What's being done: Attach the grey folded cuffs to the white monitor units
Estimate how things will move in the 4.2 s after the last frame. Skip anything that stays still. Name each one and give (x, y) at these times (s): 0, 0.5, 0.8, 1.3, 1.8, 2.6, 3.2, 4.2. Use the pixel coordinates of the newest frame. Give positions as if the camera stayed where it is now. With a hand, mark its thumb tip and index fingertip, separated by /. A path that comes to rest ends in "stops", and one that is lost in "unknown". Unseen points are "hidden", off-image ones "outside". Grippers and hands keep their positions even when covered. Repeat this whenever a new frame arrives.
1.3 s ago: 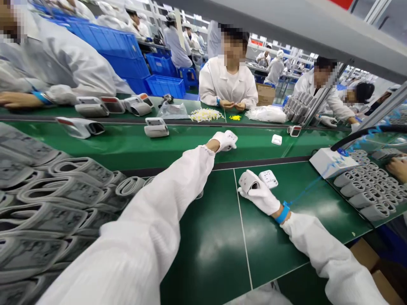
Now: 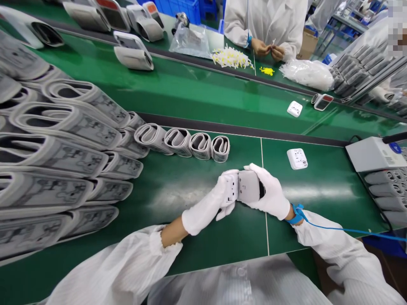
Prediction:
white monitor unit: (230, 188) (232, 191) (231, 192) (232, 193) (233, 192) (235, 193) (238, 183) (235, 187)
grey folded cuff: (249, 186) (249, 190) (249, 191) (250, 194) (250, 194) (248, 195) (249, 187) (235, 209)
left hand: (219, 178)/(240, 175) (228, 182)/(241, 175) (227, 183)/(240, 177) (226, 182)/(241, 176) (229, 181)/(240, 175) (238, 182)/(240, 175) (239, 196)/(241, 165) unknown
right hand: (242, 199)/(247, 165) (241, 201)/(247, 169) (241, 202)/(246, 171) (242, 202)/(247, 173) (243, 203)/(248, 174) (245, 198)/(246, 174) (241, 201)/(248, 171) (253, 196)/(245, 177)

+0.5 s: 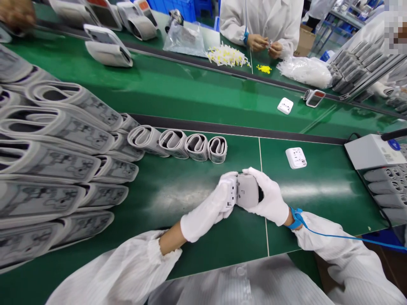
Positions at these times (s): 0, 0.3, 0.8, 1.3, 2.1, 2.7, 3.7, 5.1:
white monitor unit: (230, 191) (230, 192) (230, 193) (231, 193) (234, 194) (238, 184) (236, 186) (251, 61)
grey folded cuff: (248, 191) (248, 191) (249, 194) (249, 195) (247, 195) (249, 187) (236, 209) (254, 77)
white monitor unit: (285, 106) (285, 106) (285, 106) (285, 106) (285, 106) (285, 106) (285, 106) (172, 79)
left hand: (225, 183)/(239, 175) (224, 184)/(239, 177) (224, 183)/(240, 176) (226, 183)/(239, 176) (236, 184)/(238, 176) (238, 197)/(239, 165) unknown
right hand: (240, 202)/(245, 170) (240, 203)/(244, 171) (241, 203)/(246, 174) (242, 203)/(246, 174) (244, 199)/(244, 175) (240, 202)/(247, 171) (251, 197)/(243, 177) (246, 77)/(260, 73)

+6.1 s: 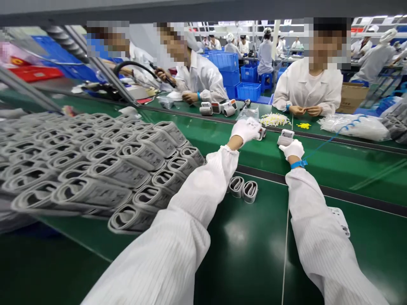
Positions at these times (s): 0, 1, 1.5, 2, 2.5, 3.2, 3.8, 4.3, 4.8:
white monitor unit: (287, 134) (265, 134) stops
grey folded cuff: (285, 141) (262, 141) stops
white monitor unit: (253, 125) (270, 176) (268, 189) (266, 203) (264, 218) (265, 213) (266, 210) (269, 212) (269, 219)
grey folded cuff: (250, 191) (269, 204) (299, 223) (305, 222) (298, 220) (289, 219) (290, 215) (287, 219) (285, 225)
left hand: (261, 137)/(257, 132) (272, 190)/(257, 180) unknown
right hand: (279, 147)/(291, 142) (264, 198)/(271, 192) (307, 218)/(304, 202) (314, 226)/(304, 199) unknown

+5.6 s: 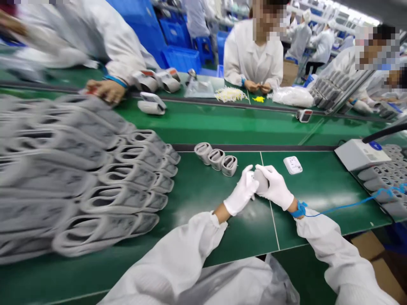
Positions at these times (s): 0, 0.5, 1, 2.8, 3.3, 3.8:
white monitor unit: (252, 180) (240, 183) (239, 184) (274, 123) (274, 116) (275, 107)
grey folded cuff: (261, 180) (268, 171) (260, 186) (277, 132) hidden hidden
left hand: (260, 182)/(252, 165) (245, 201)/(248, 173) (227, 176)/(245, 179) (243, 192)/(246, 177) (238, 199)/(253, 185) (237, 197)/(249, 185)
right hand: (255, 189)/(255, 166) (245, 194)/(253, 174) (249, 188)/(247, 179) (270, 133)/(276, 130) unknown

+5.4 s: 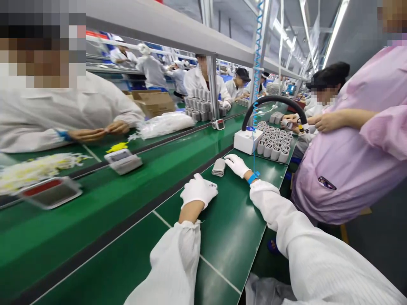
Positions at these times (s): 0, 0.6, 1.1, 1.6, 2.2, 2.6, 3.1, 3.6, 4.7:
white monitor unit: (210, 186) (193, 211) (165, 252) outside hidden hidden outside outside outside
grey folded cuff: (219, 167) (217, 168) (167, 217) (107, 277) outside outside outside outside outside
right hand: (221, 161)/(223, 158) (206, 169)/(210, 164) (167, 209)/(160, 208) (122, 274)/(125, 241) outside/(104, 284) outside/(103, 291) outside/(114, 281) (129, 300)/(112, 284) outside

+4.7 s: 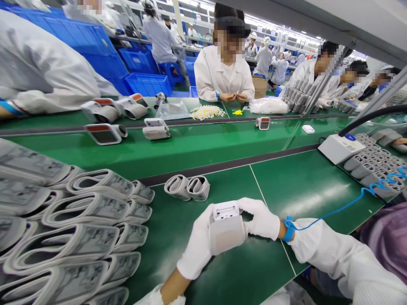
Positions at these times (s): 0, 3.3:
white monitor unit: (225, 210) (255, 121)
grey folded cuff: (227, 234) (254, 128)
white monitor unit: (308, 129) (207, 244)
left hand: (225, 206)/(223, 214) (218, 212)/(217, 207)
right hand: (232, 225)/(229, 214) (225, 194)/(221, 176)

